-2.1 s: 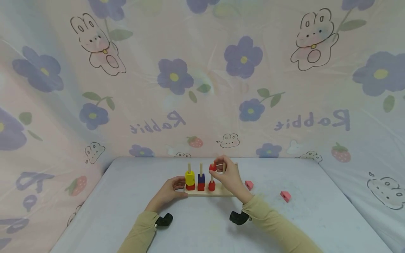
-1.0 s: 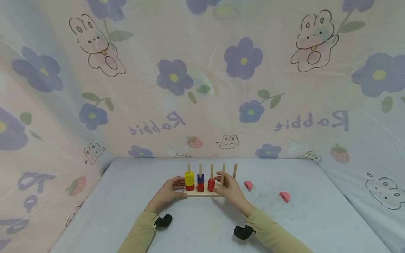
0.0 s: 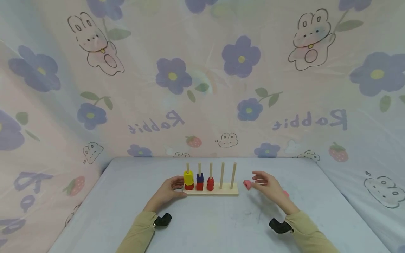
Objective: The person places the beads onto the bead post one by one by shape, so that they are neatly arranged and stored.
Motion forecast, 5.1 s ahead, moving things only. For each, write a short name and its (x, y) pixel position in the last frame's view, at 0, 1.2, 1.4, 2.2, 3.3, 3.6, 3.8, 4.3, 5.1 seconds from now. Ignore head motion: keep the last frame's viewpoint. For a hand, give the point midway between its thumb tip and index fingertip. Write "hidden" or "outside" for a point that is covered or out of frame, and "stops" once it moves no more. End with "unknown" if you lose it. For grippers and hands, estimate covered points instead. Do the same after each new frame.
pink trapezoid bead: (247, 184) (245, 183) (243, 184) (248, 166) (222, 161) (221, 168) (221, 176) (220, 185) (220, 186)
right hand: (254, 180) (248, 186) (247, 186) (253, 167) (225, 163) (225, 170) (224, 177) (223, 186) (242, 185)

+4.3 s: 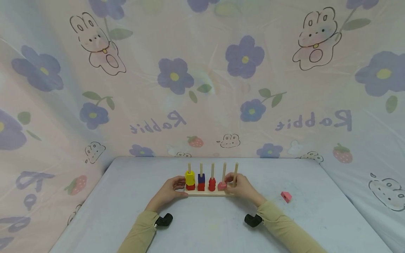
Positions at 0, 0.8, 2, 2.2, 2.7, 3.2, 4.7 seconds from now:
pink trapezoid bead: (286, 197) (286, 197) (286, 197) (287, 196) (284, 197) (283, 199) (247, 163)
right hand: (226, 188) (244, 186) (293, 196) (292, 196) (289, 199) (287, 201) (251, 165)

